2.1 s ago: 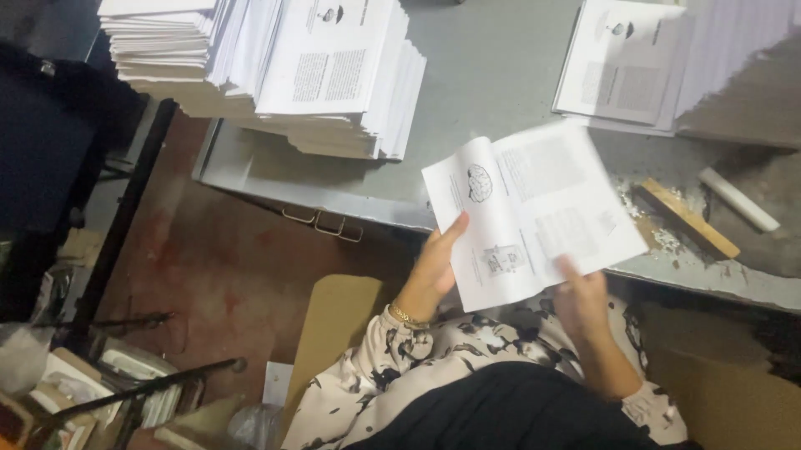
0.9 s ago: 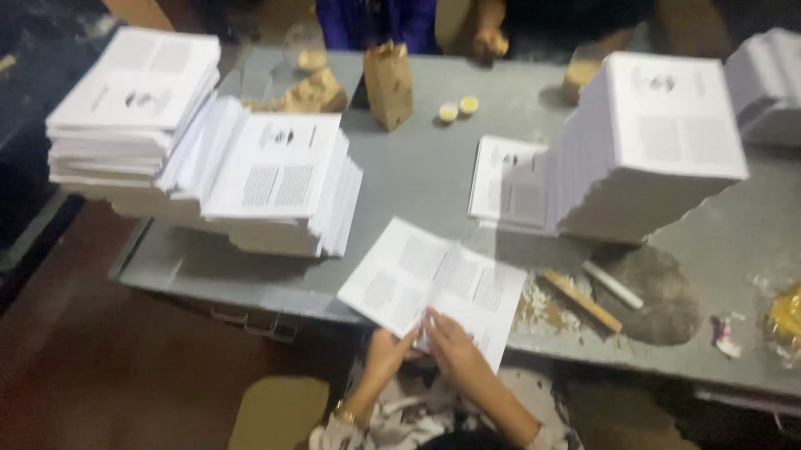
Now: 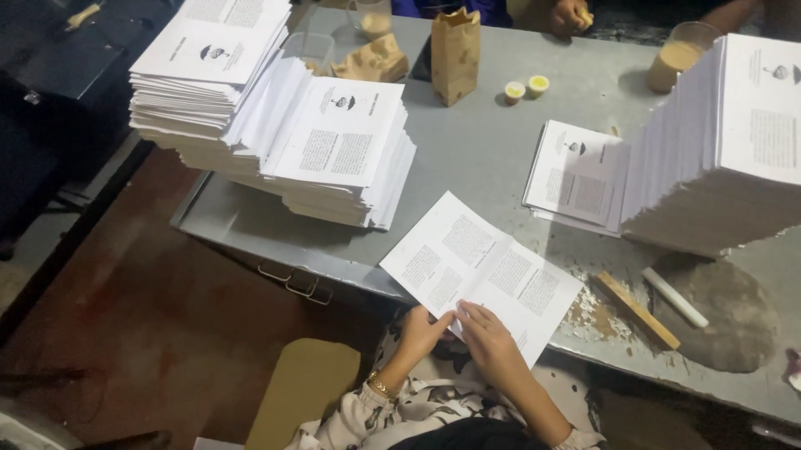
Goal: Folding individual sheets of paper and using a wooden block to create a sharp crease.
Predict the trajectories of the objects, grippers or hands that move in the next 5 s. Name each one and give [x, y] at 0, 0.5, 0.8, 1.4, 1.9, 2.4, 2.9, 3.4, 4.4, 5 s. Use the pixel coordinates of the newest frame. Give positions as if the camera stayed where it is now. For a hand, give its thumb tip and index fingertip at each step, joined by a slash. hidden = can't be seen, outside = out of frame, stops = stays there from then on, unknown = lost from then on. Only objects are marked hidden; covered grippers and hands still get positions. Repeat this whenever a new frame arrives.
printed paper sheet: [482, 275] [481, 275] [481, 276] [485, 274] [483, 270] [482, 269] [478, 275] [478, 274] [474, 259] [467, 250]
left hand: [453, 315]/[452, 306] [452, 312]/[451, 311] [453, 315]/[452, 316] [446, 316]/[442, 327] [456, 317]/[448, 332] [460, 317]/[448, 334] [457, 316]/[446, 331] [458, 313]/[444, 328] [439, 313]/[435, 296] [440, 317]/[432, 293]
right hand: [461, 333]/[455, 309] [463, 333]/[453, 312] [464, 329]/[454, 310] [459, 330]/[448, 311] [471, 310]/[459, 293] [499, 265]/[490, 251] [500, 256]/[494, 239] [483, 313]/[465, 300] [514, 318]/[511, 290] [543, 320]/[541, 289]

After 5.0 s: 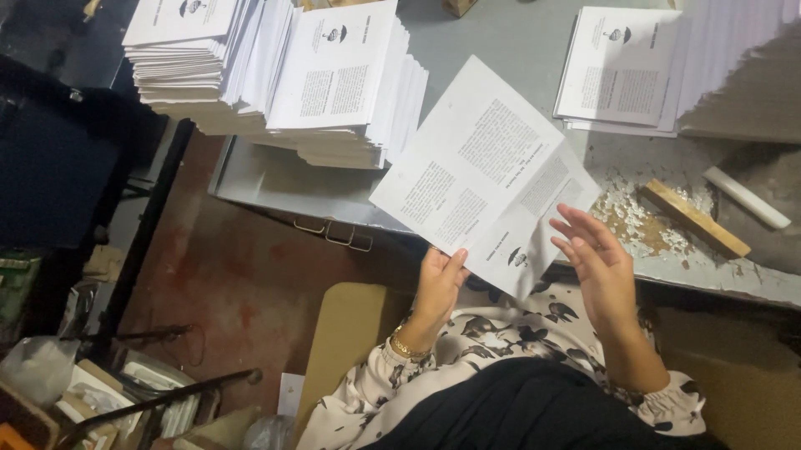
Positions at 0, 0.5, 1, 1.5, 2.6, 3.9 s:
printed paper sheet: [488, 177] [519, 234] [518, 264] [511, 292] [516, 217] [497, 221]
left hand: [465, 250]/[457, 227] [439, 218]/[437, 197] [461, 227]/[457, 202] [472, 232]/[473, 200] [540, 245]/[535, 218] [478, 229]/[473, 238]
right hand: [572, 240]/[570, 208] [582, 241]/[599, 201] [637, 243]/[664, 197] [568, 279]/[570, 267] [553, 248]/[548, 238] [538, 271]/[529, 245]

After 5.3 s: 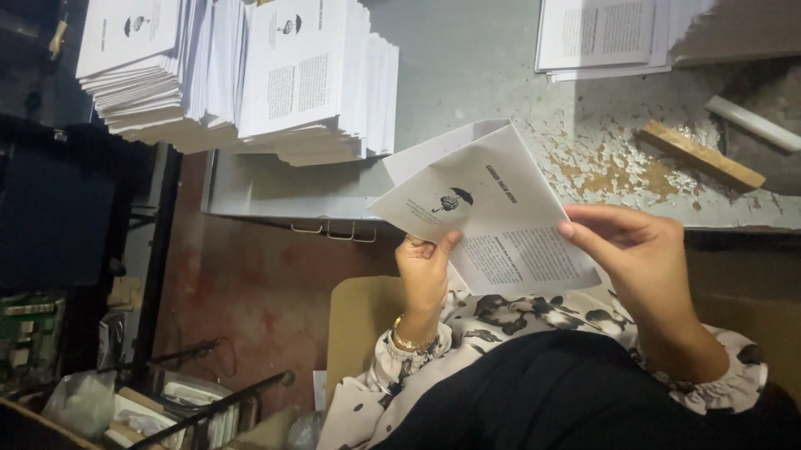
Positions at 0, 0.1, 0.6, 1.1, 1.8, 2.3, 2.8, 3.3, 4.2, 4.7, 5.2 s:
printed paper sheet: [494, 212] [495, 214] [497, 219] [496, 221] [495, 220] [491, 218] [494, 218] [493, 214] [500, 219] [509, 155] [512, 149]
left hand: [457, 233]/[445, 219] [458, 233]/[448, 222] [462, 238]/[452, 225] [463, 239]/[448, 223] [455, 239]/[447, 239] [454, 239]/[439, 261] [458, 241]/[446, 257] [455, 242]/[440, 262] [460, 244]/[440, 269] [480, 167]/[476, 161] [483, 157]/[477, 152]
right hand: [560, 230]/[563, 208] [561, 230]/[563, 209] [567, 227]/[573, 207] [572, 223]/[572, 207] [567, 227]/[567, 210] [569, 221]/[576, 213] [571, 219]/[573, 212] [572, 218]/[575, 197] [572, 216]/[572, 208] [559, 154]/[559, 148] [559, 150]/[557, 146]

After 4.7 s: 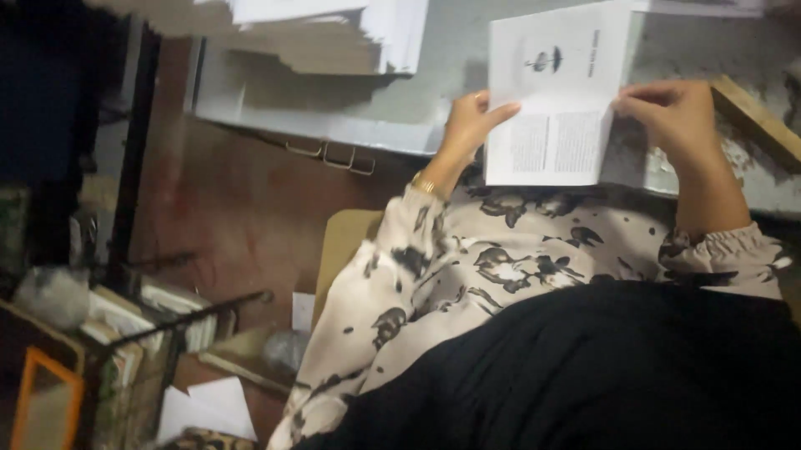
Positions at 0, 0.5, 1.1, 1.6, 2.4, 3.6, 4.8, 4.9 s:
wooden block: [760, 119] [760, 119] [760, 119] [760, 119] [760, 119] [783, 144] [644, 178] [641, 192]
left hand: [518, 107]/[512, 99] [521, 96]/[514, 89] [524, 98]/[516, 89] [524, 88]/[508, 69] [568, 108]/[550, 77] [547, 119]/[606, 91] [546, 122]/[588, 82] [546, 121]/[589, 84]
right hand: [615, 105]/[616, 97] [611, 100]/[610, 95] [613, 101]/[613, 94] [612, 97]/[613, 92] [615, 94]/[616, 89] [691, 88]/[691, 79] [592, 190]/[593, 184] [604, 196]/[602, 186]

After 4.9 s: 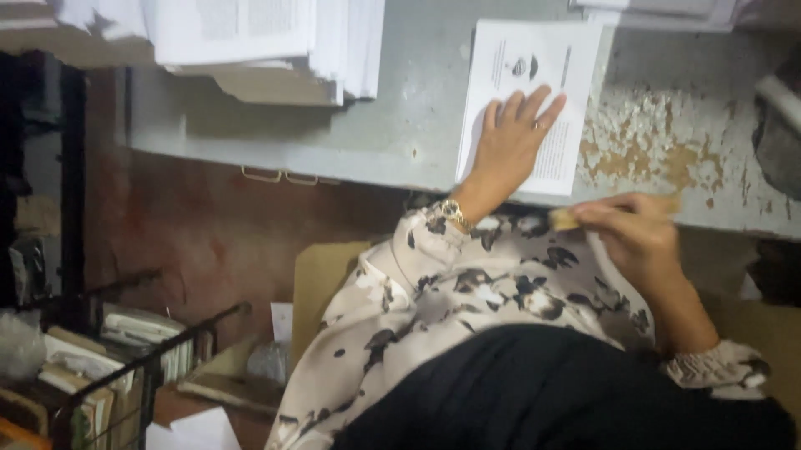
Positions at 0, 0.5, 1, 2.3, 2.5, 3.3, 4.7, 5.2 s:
printed paper sheet: [529, 108] [531, 120] [528, 135] outside outside stops
printed paper sheet: [234, 22] [234, 22] [234, 22] outside outside [500, 257] [500, 149] [522, 101]
wooden block: [616, 211] [643, 105] [702, 80] [706, 93] stops
left hand: [517, 135]/[560, 96] [515, 148]/[559, 114] [509, 153]/[557, 125] [313, 26]/outside [274, 9]/[270, 10] [431, 281]/[404, 256] [338, 149]/[435, 124] [496, 169]/[484, 149]
right hand: [580, 222]/[579, 214] [606, 88]/[610, 84] [672, 78]/[679, 33] [640, 28]/outside [592, 75]/[580, 41] [648, 221]/[674, 199] [604, 158]/[598, 166] [569, 168]/[568, 129]

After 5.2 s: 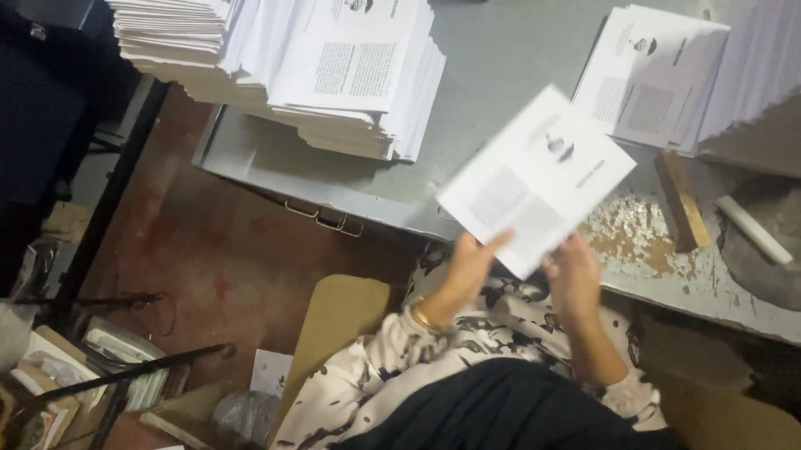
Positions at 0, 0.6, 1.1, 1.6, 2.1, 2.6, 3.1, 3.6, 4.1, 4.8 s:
printed paper sheet: [538, 181] [628, 76] stops
printed paper sheet: [350, 40] [350, 40] [345, 45] [428, 95] [555, 289] [561, 277] [553, 282] [554, 268] [565, 237] [555, 233]
left hand: [514, 231]/[503, 218] [422, 208]/[430, 198] [394, 109]/[373, 96] [348, 179]/[361, 186] [450, 248]/[453, 251] [487, 249]/[469, 237] [484, 253]/[478, 246] [487, 264]/[452, 193] [488, 228]/[452, 187] [493, 233]/[479, 234]
right hand: [573, 237]/[572, 210] [666, 68]/[709, 63] [576, 162]/[579, 138] [624, 248]/[629, 221] [623, 278]/[632, 248] [611, 282]/[679, 255] [614, 284]/[633, 278] [634, 284]/[615, 279] [632, 259]/[616, 247] [512, 261]/[515, 234]

